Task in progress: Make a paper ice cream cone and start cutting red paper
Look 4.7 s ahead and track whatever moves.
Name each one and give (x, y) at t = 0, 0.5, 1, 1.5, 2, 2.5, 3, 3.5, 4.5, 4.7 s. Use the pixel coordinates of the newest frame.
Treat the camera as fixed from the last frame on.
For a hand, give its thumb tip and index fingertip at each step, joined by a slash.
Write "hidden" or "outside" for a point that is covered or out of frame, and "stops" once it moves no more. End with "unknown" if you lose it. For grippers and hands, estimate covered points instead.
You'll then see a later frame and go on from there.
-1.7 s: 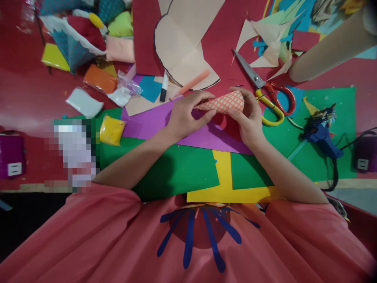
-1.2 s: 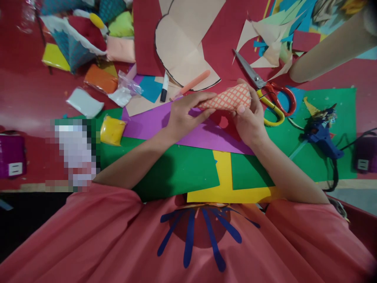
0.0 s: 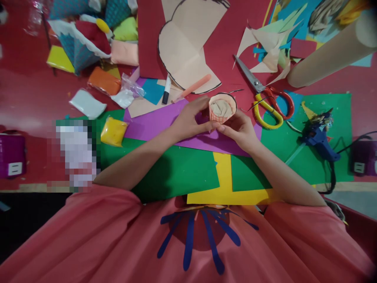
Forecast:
orange checkered paper cone: (221, 112) (219, 119) (220, 119) (218, 114) (220, 118) (218, 118) (215, 116) (214, 116) (218, 106) (223, 103)
left hand: (220, 127)/(218, 111) (216, 115)/(220, 107) (219, 119)/(222, 107) (221, 114)/(223, 111) (223, 113)/(223, 107) (218, 112)/(209, 106) (219, 114)/(206, 101) (221, 116)/(205, 108) (223, 118)/(211, 102) (222, 114)/(216, 106)
right hand: (217, 127)/(215, 115) (215, 127)/(211, 116) (216, 127)/(210, 115) (221, 120)/(220, 115) (223, 116)/(224, 118) (226, 112)/(220, 111) (221, 117)/(223, 119) (218, 120)/(217, 121) (222, 117)/(222, 114) (222, 116)/(229, 116)

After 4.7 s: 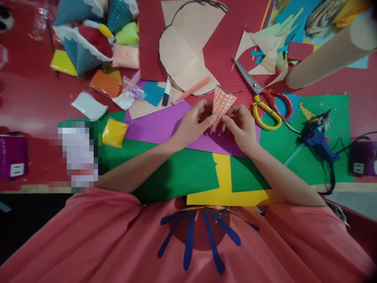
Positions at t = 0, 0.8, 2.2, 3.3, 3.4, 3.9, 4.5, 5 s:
orange checkered paper cone: (221, 105) (215, 108) (164, 103) stops
small red paper sheet: (243, 102) (243, 102) (243, 102) (221, 112) (223, 112) (222, 123) (213, 147) (213, 143)
large red paper sheet: (224, 47) (224, 47) hidden (216, 24) stops
beige paper with black curved outlines: (187, 47) (187, 47) hidden outside stops
left hand: (220, 115)/(215, 107) (211, 121)/(206, 122) unknown
right hand: (221, 117)/(228, 117) (214, 127)/(210, 123) (223, 117)/(219, 120) (231, 140)/(227, 140) (231, 141)/(227, 142) (220, 123)/(212, 105) (233, 110)/(225, 97) (226, 171)/(221, 153)

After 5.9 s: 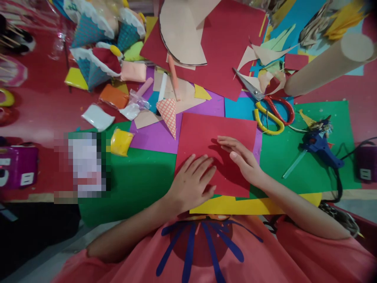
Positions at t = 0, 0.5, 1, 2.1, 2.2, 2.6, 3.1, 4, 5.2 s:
left hand: (215, 184)/(217, 169) (193, 169)/(191, 146) (205, 176)/(209, 157) (215, 158)/(214, 156) (214, 157)/(214, 156) (212, 154)/(211, 156) (209, 153)/(212, 154) (201, 153)/(204, 145) (206, 174)/(211, 152)
right hand: (229, 151)/(217, 145) (231, 150)/(219, 145) (265, 135)/(255, 135) (254, 144)/(232, 147) (254, 144)/(230, 145) (253, 144)/(227, 144) (253, 145)/(233, 146) (254, 148)/(232, 150) (221, 183)/(211, 170)

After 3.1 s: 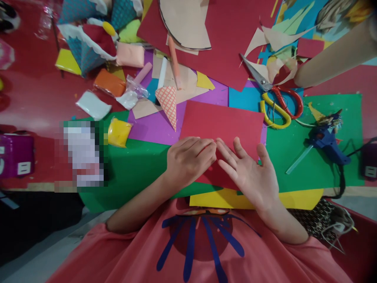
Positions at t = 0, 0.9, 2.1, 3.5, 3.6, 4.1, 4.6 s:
left hand: (211, 147)/(214, 148) (202, 146)/(206, 138) (207, 168)/(213, 145) (190, 173)/(200, 164) (187, 171)/(197, 168) (192, 145)/(192, 145) (191, 141)/(194, 130)
right hand: (257, 139)/(237, 140) (259, 142)/(236, 144) (222, 177)/(212, 164) (239, 181)/(226, 176) (246, 179)/(234, 175) (238, 163)/(232, 157) (228, 162)/(220, 148)

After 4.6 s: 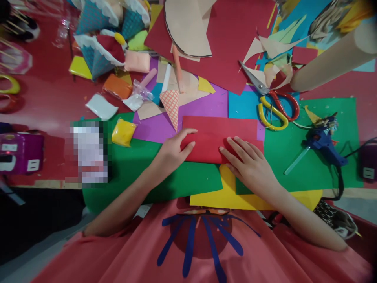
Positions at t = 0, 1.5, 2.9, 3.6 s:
left hand: (192, 142)/(195, 131) (212, 167)/(216, 147) (204, 159)/(208, 139) (180, 161)/(176, 140)
right hand: (228, 162)/(220, 148) (222, 168)/(215, 153) (240, 176)/(235, 165) (255, 179)/(250, 168)

